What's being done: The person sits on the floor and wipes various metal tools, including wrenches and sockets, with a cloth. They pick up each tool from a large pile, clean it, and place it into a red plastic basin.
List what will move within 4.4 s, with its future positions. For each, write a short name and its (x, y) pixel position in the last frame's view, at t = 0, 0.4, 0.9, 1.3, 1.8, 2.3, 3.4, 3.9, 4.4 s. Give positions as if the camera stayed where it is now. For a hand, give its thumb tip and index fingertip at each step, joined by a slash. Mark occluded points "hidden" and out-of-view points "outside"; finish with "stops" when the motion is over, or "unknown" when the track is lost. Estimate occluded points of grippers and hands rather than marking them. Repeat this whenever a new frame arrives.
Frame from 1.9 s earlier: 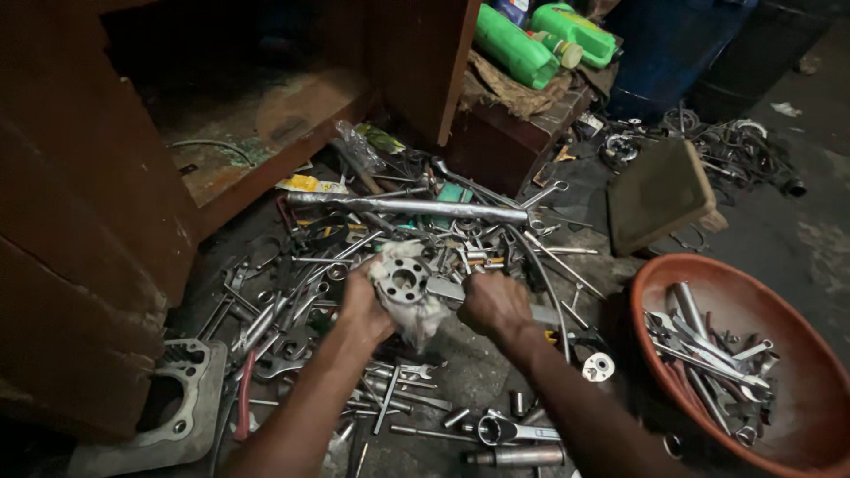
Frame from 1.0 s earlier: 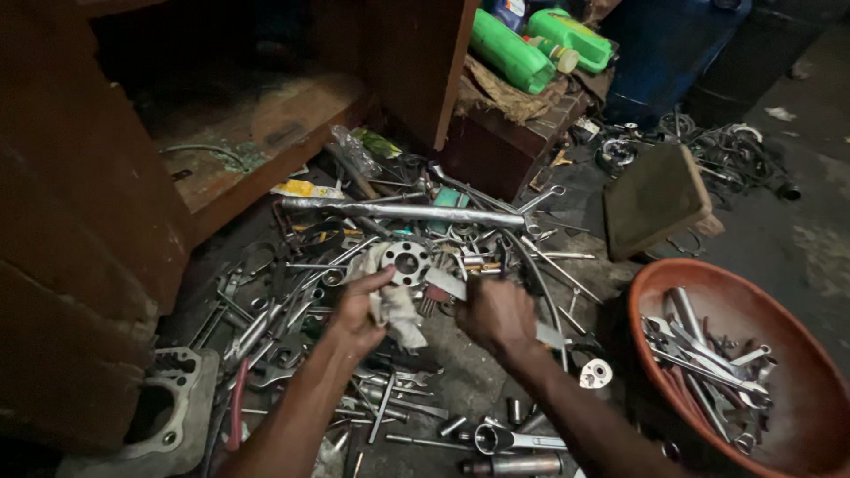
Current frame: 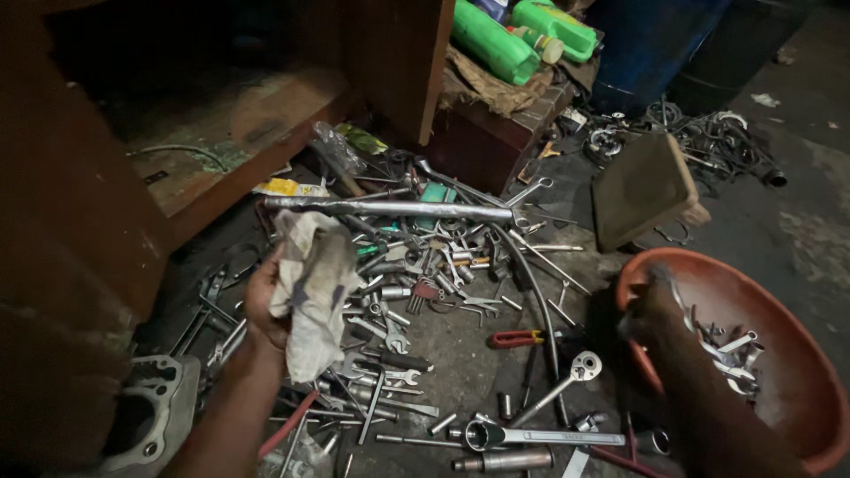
dirty white and blue cloth: (316, 292) (371, 258) (376, 268) (385, 256) (374, 258) (353, 279) (289, 297) (276, 283) (317, 289)
flat wrench with round holed head: (667, 295) (702, 338) stops
T-handle socket wrench with orange-yellow handle: (550, 263) (550, 263) (550, 263) (538, 248) (546, 250) (517, 261) (454, 217) (442, 228) (473, 325)
long steel pipe: (392, 208) (392, 208) (392, 208) (392, 208) (392, 208) (392, 208) (392, 208) (392, 208) (397, 269)
left hand: (297, 247)/(330, 242) (328, 279)/(358, 228) (348, 251)/(371, 238) (321, 238)/(391, 226) (336, 235)/(376, 221) (348, 241)/(385, 231) (295, 240)/(332, 236) (285, 227)/(319, 228) (302, 237)/(331, 233)
right hand: (654, 261)/(637, 274) (600, 279)/(617, 290) (537, 269)/(552, 254) (543, 279)/(550, 279) (544, 243)/(546, 243) (524, 289)/(538, 290) (464, 256)/(472, 249) (444, 271)/(451, 267) (509, 376)/(501, 358)

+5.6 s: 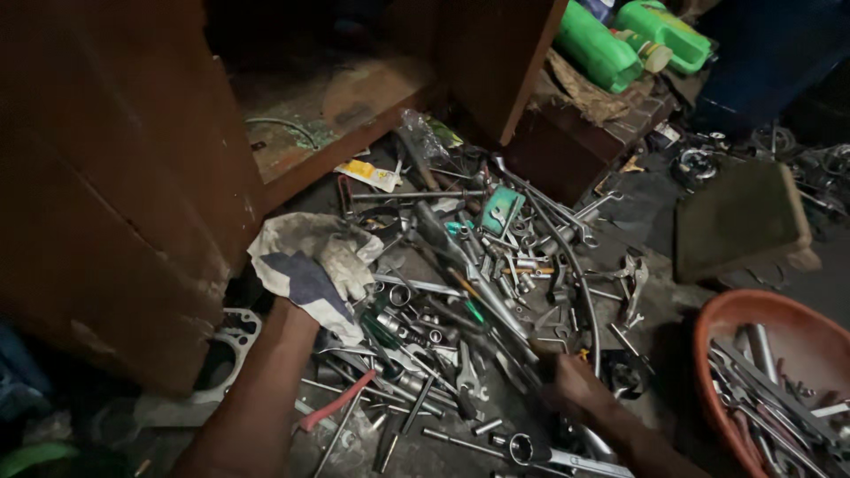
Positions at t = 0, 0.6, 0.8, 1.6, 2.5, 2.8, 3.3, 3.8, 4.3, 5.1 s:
dirty white and blue cloth: (315, 266) (277, 250) (265, 255) (322, 243) (441, 277) (490, 284) (465, 291) (466, 286) (469, 328) (478, 350)
T-handle socket wrench with orange-yellow handle: (505, 348) (390, 277) (391, 296) (508, 264) (464, 281) (482, 257) (451, 235) (446, 257) (460, 237) (560, 282)
left hand: (311, 218)/(336, 218) (272, 192)/(301, 195) (248, 201)/(275, 203) (330, 187)/(349, 196) (436, 225)/(454, 230) (498, 262)/(509, 275) (451, 227)/(471, 241) (458, 237)/(469, 247) (481, 293)/(489, 281) (471, 294)/(497, 303)
right hand: (539, 373)/(527, 349) (416, 284)/(412, 271) (429, 321)/(425, 321) (560, 306)/(555, 324) (497, 303)/(490, 305) (523, 283)/(504, 297) (490, 294)/(494, 310) (477, 304)/(494, 285) (494, 331)/(498, 332) (564, 261)/(554, 271)

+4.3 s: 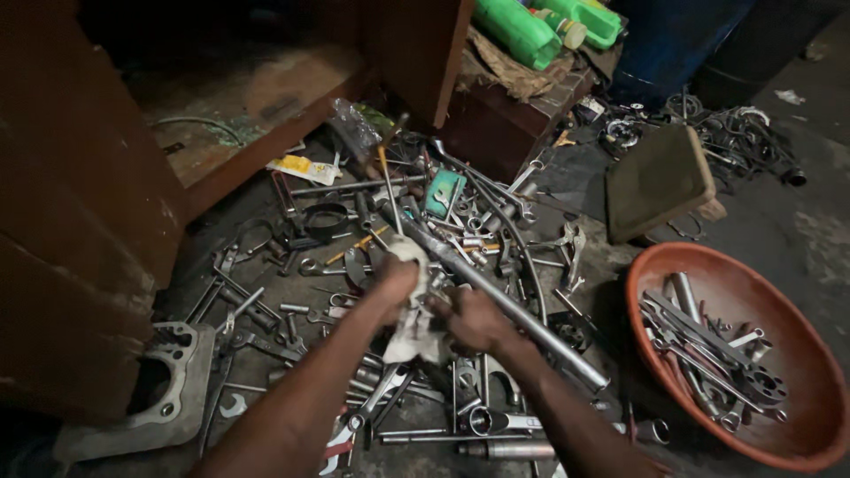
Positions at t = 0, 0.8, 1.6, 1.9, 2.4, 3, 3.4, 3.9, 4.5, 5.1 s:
dirty white and blue cloth: (414, 308) (422, 326) (388, 286) (385, 288) (392, 268) (327, 272) (386, 310) (414, 319) (420, 305) (394, 280)
T-handle socket wrench with orange-yellow handle: (397, 219) (497, 252) (518, 250) (514, 245) (515, 260) (497, 238) (452, 297) (526, 265) (467, 285) (465, 280)
left hand: (423, 272)/(431, 260) (411, 273)/(437, 278) (363, 242)/(377, 255) (366, 247)/(390, 254) (400, 268)/(403, 253) (332, 236)/(355, 237) (393, 270)/(404, 286) (413, 298)/(418, 291) (401, 266)/(405, 270) (392, 248)/(382, 253)
right hand: (436, 307)/(442, 307) (498, 232)/(490, 243) (519, 236)/(506, 242) (501, 237)/(490, 238) (495, 253)/(483, 266) (497, 268)/(498, 254) (462, 302)/(468, 308) (509, 265)/(511, 271) (462, 291)/(471, 296) (450, 292)/(468, 286)

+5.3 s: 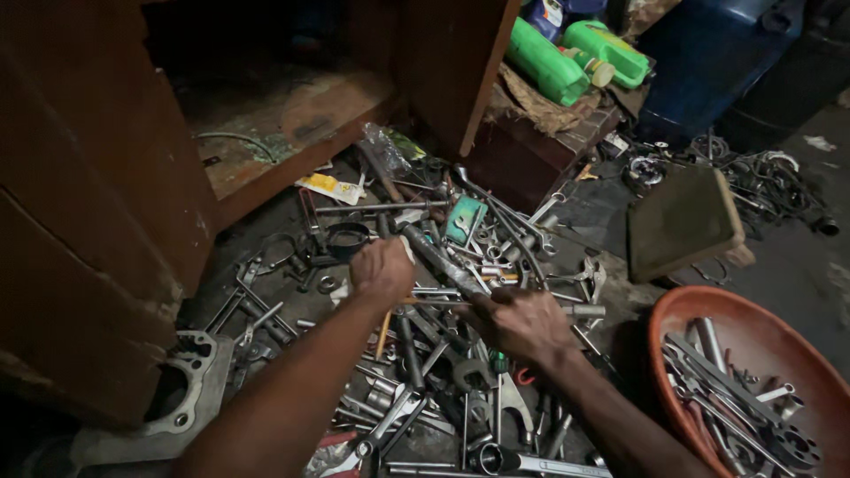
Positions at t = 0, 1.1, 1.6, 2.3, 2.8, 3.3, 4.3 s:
dirty white and blue cloth: (404, 252) (351, 297) (351, 286) (350, 288) (339, 287) (341, 271) (360, 205)
T-handle socket wrench with orange-yellow handle: (478, 304) hidden (756, 397) stops
T-handle socket wrench with yellow handle: (411, 276) (411, 276) (411, 276) (411, 276) (411, 276) (462, 288) (501, 277)
long chrome ring spanner: hidden hidden hidden (399, 408) (407, 400) (408, 393) (408, 393)
left hand: (401, 262)/(394, 262) (340, 261)/(359, 283) (324, 260)/(346, 267) (310, 247)/(355, 257) (306, 244)/(343, 254) (314, 237)/(341, 245) (345, 150)/(375, 178)
right hand: (462, 319)/(465, 291) (728, 365)/(737, 355) (497, 310)/(490, 306) (445, 341)/(449, 333) (436, 317)/(440, 328) (493, 295)/(485, 306) (571, 270)/(563, 254)

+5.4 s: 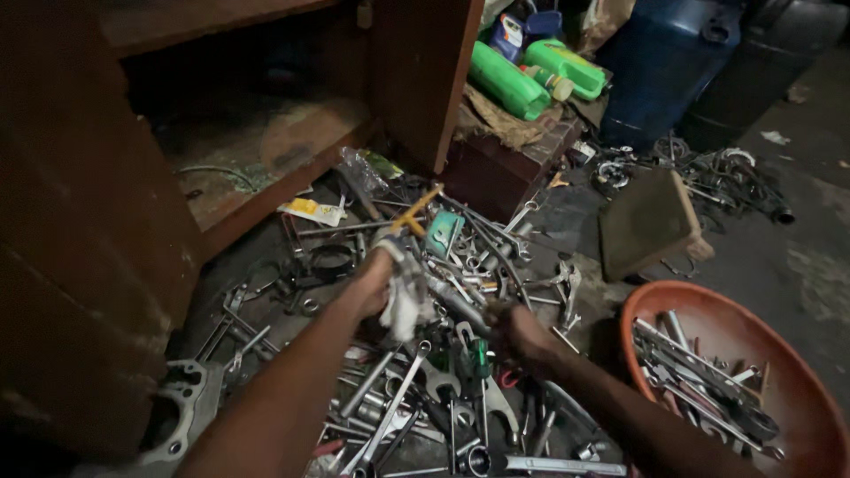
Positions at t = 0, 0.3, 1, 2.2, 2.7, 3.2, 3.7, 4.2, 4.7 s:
dirty white and blue cloth: (402, 285) (408, 227) (455, 265) (448, 296) (376, 274) (451, 348) (379, 278) (443, 297) (425, 289)
T-handle socket wrench with yellow handle: (445, 279) (421, 287) (423, 239) (507, 240) (529, 284) (514, 268) (517, 268) (521, 294) (528, 296)
left hand: (387, 232)/(409, 250) (367, 223)/(387, 224) (433, 236)/(447, 244) (460, 254)/(454, 264) (387, 236)/(392, 264) (466, 282)/(448, 304) (349, 217)/(375, 245) (446, 257)/(453, 262) (448, 257)/(437, 260)
right hand: (494, 312)/(489, 321) (454, 306)/(463, 327) (436, 278)/(421, 286) (554, 210)/(537, 217) (582, 235)/(563, 242) (562, 227)/(542, 239) (489, 257)/(493, 265) (494, 306)/(498, 299) (481, 271)/(483, 284)

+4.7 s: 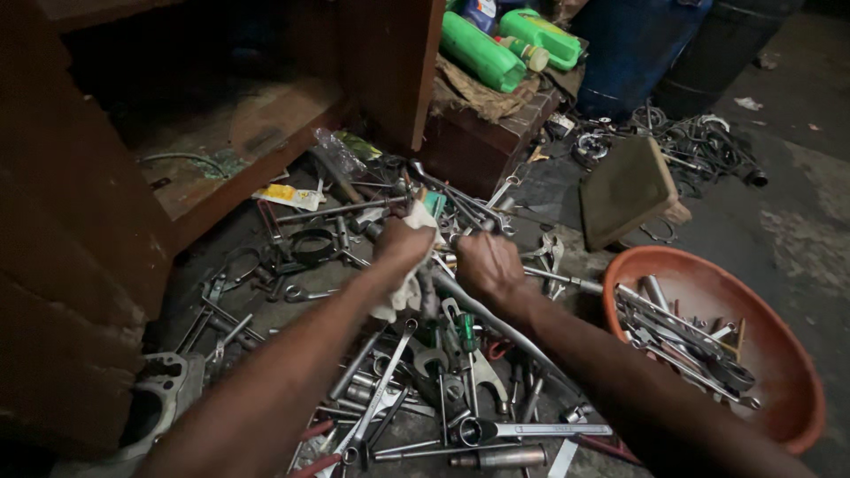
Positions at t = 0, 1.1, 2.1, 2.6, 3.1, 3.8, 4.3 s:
dirty white and blue cloth: (409, 266) (412, 278) (416, 282) (437, 218) (445, 254) (338, 275) (340, 203)
T-handle socket wrench with yellow handle: (511, 268) (520, 272) (499, 283) (484, 285) (514, 270) (609, 278) (669, 320)
left hand: (431, 233)/(420, 236) (425, 227)/(433, 249) (420, 249)/(417, 251) (424, 175)/(444, 204) (450, 208)/(455, 236) (320, 217)/(353, 242) (274, 174)/(320, 168)
right hand: (464, 245)/(467, 258) (481, 248)/(481, 254) (466, 294)/(468, 301) (473, 290)/(466, 297) (484, 288)/(482, 291) (570, 279)/(580, 259) (646, 309)/(655, 304)

